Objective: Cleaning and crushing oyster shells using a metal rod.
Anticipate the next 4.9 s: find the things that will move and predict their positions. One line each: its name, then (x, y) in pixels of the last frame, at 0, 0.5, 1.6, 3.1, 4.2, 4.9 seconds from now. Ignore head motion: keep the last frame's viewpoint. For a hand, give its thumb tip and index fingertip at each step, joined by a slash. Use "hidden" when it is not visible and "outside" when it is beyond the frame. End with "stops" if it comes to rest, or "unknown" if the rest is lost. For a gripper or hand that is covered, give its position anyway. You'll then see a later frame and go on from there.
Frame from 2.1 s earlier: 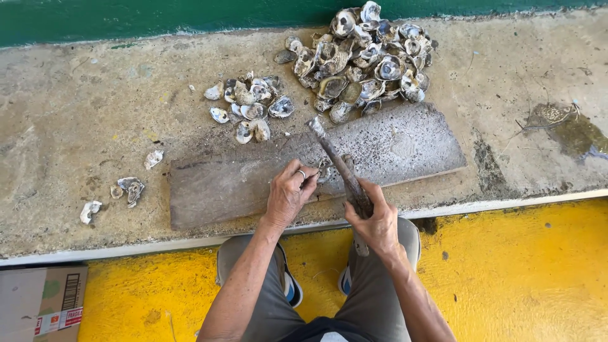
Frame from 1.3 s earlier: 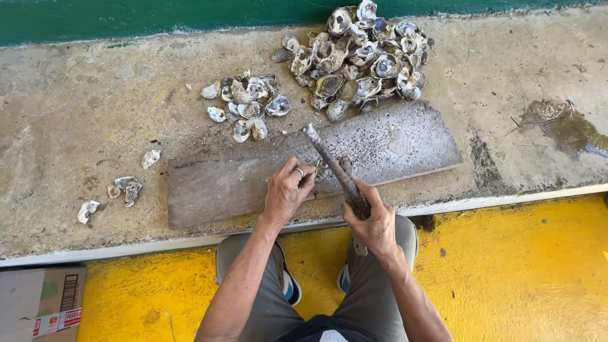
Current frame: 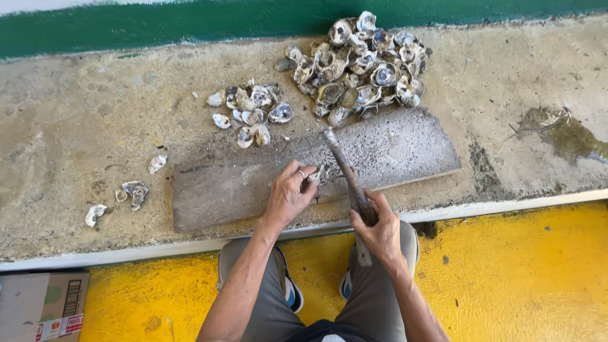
long dark metal rod: (350, 178) (369, 175) (369, 173) (337, 161) (368, 155) (362, 161)
short grey rod with a spike: (358, 217) (366, 218) (371, 212) (359, 192) (315, 179) (320, 177)
small grey ridged oyster shell: (316, 175) (322, 179) (329, 165) (324, 159) (319, 164) (319, 164)
left hand: (314, 180)/(314, 169) (318, 186)/(317, 174) (319, 162)/(322, 160) (319, 160)/(317, 147) (308, 197)/(307, 171) (309, 199)/(308, 170)
right hand: (354, 212)/(365, 190) (361, 216)/(373, 194) (368, 211)/(383, 191) (351, 192)/(358, 170) (383, 195)/(387, 168) (381, 197)/(377, 169)

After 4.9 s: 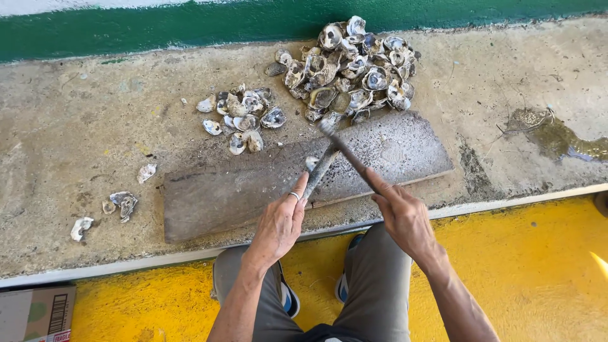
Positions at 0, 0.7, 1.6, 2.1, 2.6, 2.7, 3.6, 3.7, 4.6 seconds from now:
long dark metal rod: (355, 163) (373, 150) (365, 155) (351, 162) (346, 160) (341, 161) (378, 162) (378, 160) (382, 164)
short grey rod with a spike: (313, 181) (311, 182) (311, 182) (324, 189) (343, 209) (341, 213) (371, 212) stops
small grey ridged oyster shell: (316, 164) (316, 164) (316, 164) (316, 164) (316, 164) (319, 175) (301, 159) (310, 133) (278, 39)
left hand: (303, 203)/(301, 174) (300, 202)/(298, 173) (300, 203)/(298, 173) (319, 217)/(312, 183) (313, 178)/(301, 153) (320, 180)/(314, 161) (293, 153)/(296, 152) (302, 130)/(301, 136) (264, 118)/(259, 103)
right hand: (375, 199)/(370, 172) (392, 192)/(394, 162) (385, 198)/(384, 165) (359, 205)/(369, 179) (336, 204)/(359, 173) (334, 205)/(354, 173) (370, 202)/(383, 178) (370, 201)/(384, 176) (369, 205)/(384, 181)

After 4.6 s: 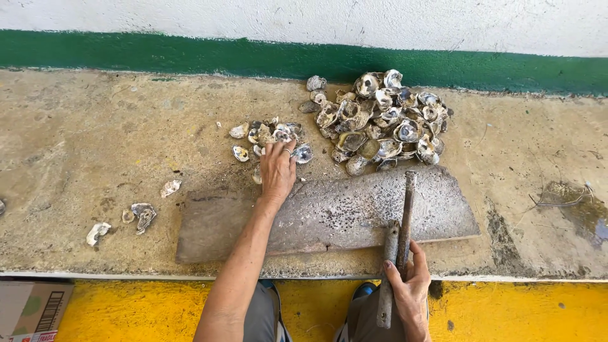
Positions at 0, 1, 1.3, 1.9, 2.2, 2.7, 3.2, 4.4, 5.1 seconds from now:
long dark metal rod: (407, 222) (408, 224) (411, 224) (408, 226) (410, 228) (412, 226) (412, 223) (411, 222) (368, 244)
short grey rod with a spike: (388, 274) (389, 273) (391, 274) (383, 272) (369, 271) (323, 267) (308, 245) (313, 242) (315, 245)
blue-white oyster shell: (301, 154) (345, 197) (355, 220) (347, 227) stops
left hand: (295, 156)/(292, 141) (336, 195)/(336, 192) (343, 218)/(349, 205) (393, 329)/(373, 278) (365, 304)/(361, 276) (305, 293)/(311, 284) (292, 270)/(298, 248) (300, 266)/(301, 245) (305, 265)/(304, 244)
right hand: (388, 264)/(407, 241) (390, 263)/(408, 241) (390, 264)/(410, 241) (380, 268)/(405, 242) (396, 267)/(404, 247) (398, 263)/(407, 245) (397, 262)/(407, 243) (398, 263)/(410, 241) (381, 283)/(387, 258)

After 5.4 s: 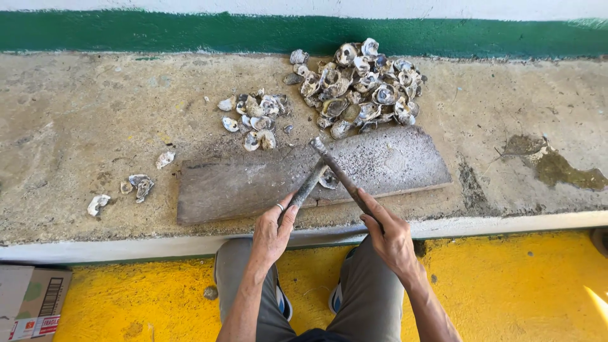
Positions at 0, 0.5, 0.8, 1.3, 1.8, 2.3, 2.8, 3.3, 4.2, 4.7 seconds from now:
long dark metal rod: (346, 181) (360, 169) (343, 177) (347, 176) (344, 172) (348, 173) (374, 162) (372, 160) (356, 169) (347, 173)
right hand: (363, 216)/(363, 190) (378, 208)/(378, 179) (361, 211)/(358, 183) (366, 211)/(363, 184) (366, 205)/(359, 176) (366, 205)/(361, 178) (386, 207)/(393, 182) (387, 202)/(392, 174) (374, 204)/(373, 182) (366, 208)/(363, 182)

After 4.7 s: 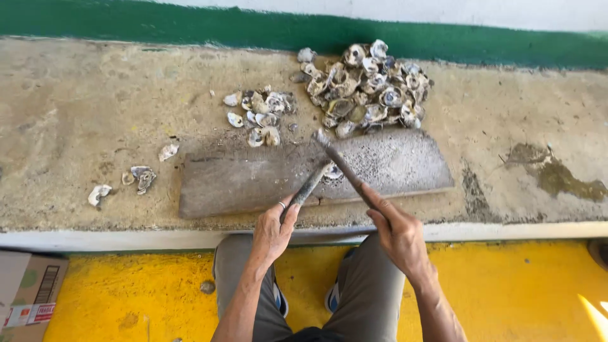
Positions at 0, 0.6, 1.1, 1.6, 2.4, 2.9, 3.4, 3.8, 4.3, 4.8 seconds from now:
long dark metal rod: (351, 177) (351, 187) (367, 166) (367, 166) (336, 186) (342, 178) (343, 178) (360, 179) (357, 188) (372, 175)
short grey rod with a spike: (303, 194) (302, 195) (303, 193) (302, 193) (303, 193) (302, 192) (301, 192) (307, 197) (303, 197) (342, 214)
left hand: (297, 209)/(296, 196) (295, 208)/(293, 196) (297, 210)/(294, 197) (295, 210)/(294, 197) (296, 209)/(293, 196) (296, 209)/(293, 196) (295, 210)/(294, 197) (303, 218)/(306, 205) (296, 214)/(297, 203) (335, 242)/(326, 216)
right hand: (370, 212)/(367, 186) (364, 215)/(361, 189) (383, 209)/(388, 183) (385, 207)/(390, 180) (358, 219)/(354, 193) (360, 212)/(357, 185) (360, 213)/(359, 186) (361, 221)/(360, 215) (355, 223)/(357, 222) (350, 219)/(358, 211)

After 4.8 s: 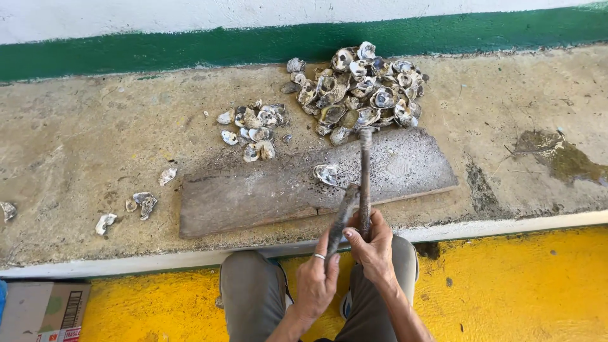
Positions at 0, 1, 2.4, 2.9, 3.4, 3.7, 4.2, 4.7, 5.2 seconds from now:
long dark metal rod: (366, 182) (404, 183) (404, 180) (403, 181) (402, 181) (402, 181) (405, 178) (394, 177) (390, 176)
short grey rod with a spike: (339, 224) (378, 229) (379, 229) (377, 231) (377, 229) (377, 228) (379, 227) (371, 229) (305, 218)
oval oyster shell, white inside: (251, 119) (251, 119) hidden (252, 125) (288, 146) (323, 178) (328, 187) stops
left hand: (334, 254)/(322, 228) (325, 182)/(320, 165) (281, 121)/(281, 112) (253, 135)/(248, 114) (288, 149)/(287, 149) (318, 182)/(315, 181) (335, 215)/(332, 212) (361, 260)/(362, 236) (300, 236)/(298, 223)
right hand: (346, 230)/(355, 220) (383, 212)/(388, 209) (384, 211)/(389, 208) (382, 212)/(387, 210) (382, 211)/(387, 208) (382, 210)/(388, 208) (381, 211)/(389, 207) (372, 219)/(380, 208) (378, 214)/(379, 206)

